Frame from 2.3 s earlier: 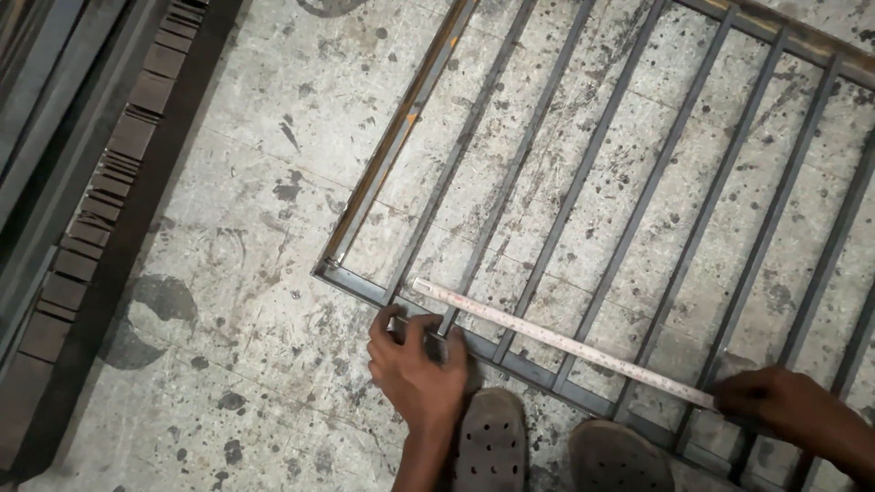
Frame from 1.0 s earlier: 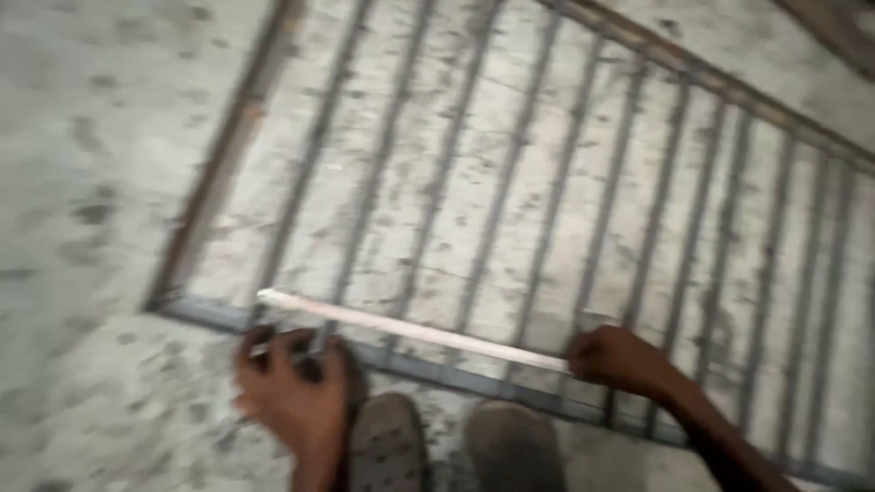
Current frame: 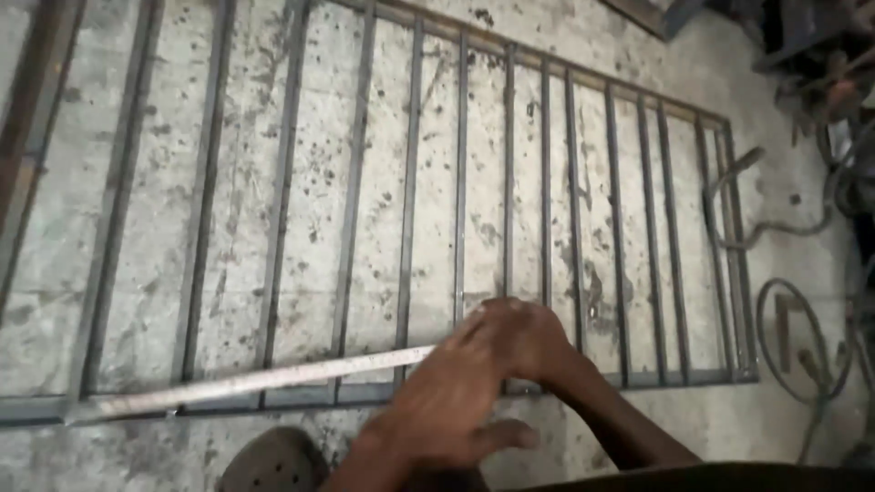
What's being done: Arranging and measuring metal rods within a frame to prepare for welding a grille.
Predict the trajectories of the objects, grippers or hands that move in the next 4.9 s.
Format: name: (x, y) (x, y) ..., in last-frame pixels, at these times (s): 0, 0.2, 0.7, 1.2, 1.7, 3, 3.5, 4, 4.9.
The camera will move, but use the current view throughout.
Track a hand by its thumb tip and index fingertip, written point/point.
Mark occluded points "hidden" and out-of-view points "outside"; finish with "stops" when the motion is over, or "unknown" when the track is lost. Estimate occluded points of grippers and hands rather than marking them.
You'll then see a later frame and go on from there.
tape measure: (267, 380) (282, 415) (284, 418) (347, 406) (474, 417) (393, 347) (379, 352) (375, 357) (376, 364)
left hand: (540, 451)/(523, 338) (472, 408)/(422, 282) (433, 319)/(379, 249) (395, 321)/(321, 261) outside/(367, 438) (259, 421)/(239, 416) (265, 418)/(244, 422) stops
right hand: (482, 356)/(478, 336) (481, 365)/(487, 365) (481, 355)/(481, 328) (493, 365)/(493, 363) (592, 391)/(584, 377) (529, 334)/(530, 331) (506, 336)/(507, 333) (503, 343)/(502, 335) (503, 354)/(504, 352)

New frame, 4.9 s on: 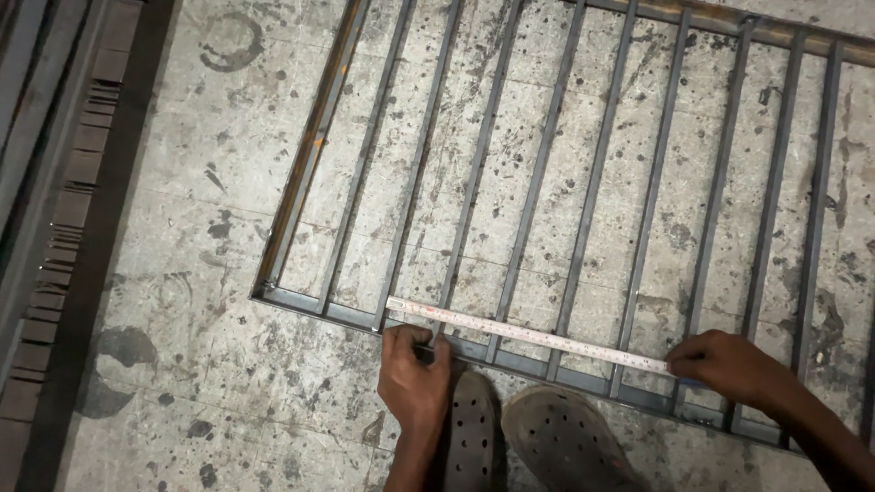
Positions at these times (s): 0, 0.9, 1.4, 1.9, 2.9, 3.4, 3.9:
tape measure: (529, 335) (587, 347) (588, 347) (590, 346) (636, 363) stops
square steel rod: (592, 190) (592, 190) (592, 190) (592, 190) (594, 205) stops
left hand: (437, 339)/(428, 340) (500, 355)/(484, 354) (499, 355)/(489, 352) (502, 355)/(491, 351) (545, 382)/(542, 377) (559, 366)/(546, 376) (563, 370)/(548, 375)
right hand: (672, 367)/(674, 367) (742, 384)/(743, 380) (741, 385)/(741, 382) (749, 386)/(748, 382) (800, 399)/(801, 399) (804, 406)/(802, 403) (801, 408)/(795, 405)

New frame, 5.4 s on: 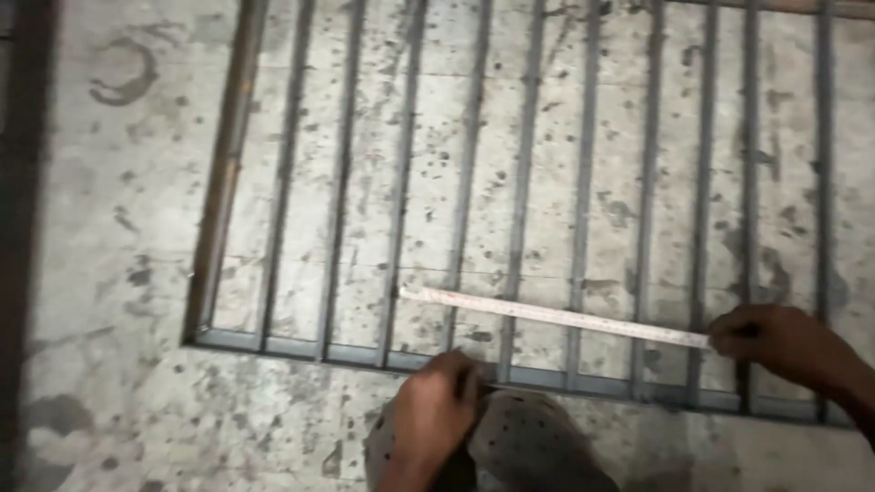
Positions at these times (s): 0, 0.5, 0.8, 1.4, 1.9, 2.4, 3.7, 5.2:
tape measure: (555, 316) (450, 330) (412, 317) (416, 309) (360, 318) (366, 316) (408, 310) (438, 326)
square steel rod: (283, 164) (283, 164) (283, 164) (278, 178) (273, 177) (267, 175) (254, 188) (254, 188)
square steel rod: (340, 171) (332, 177) (329, 178) (312, 181) (312, 181) (312, 181) (312, 181) (325, 185)
left hand: (474, 368)/(465, 363) (319, 357)/(291, 351) (315, 353)/(294, 347) (250, 354)/(222, 352) (245, 357)/(232, 351) (247, 356)/(233, 351) (267, 352)/(237, 351) (319, 359)/(306, 359)
right hand: (720, 343)/(720, 342) (585, 342)/(591, 340) (546, 329)/(550, 326) (544, 323)/(552, 322) (486, 324)/(491, 322) (492, 325)/(497, 324) (528, 319)/(536, 321) (561, 333)/(568, 331)

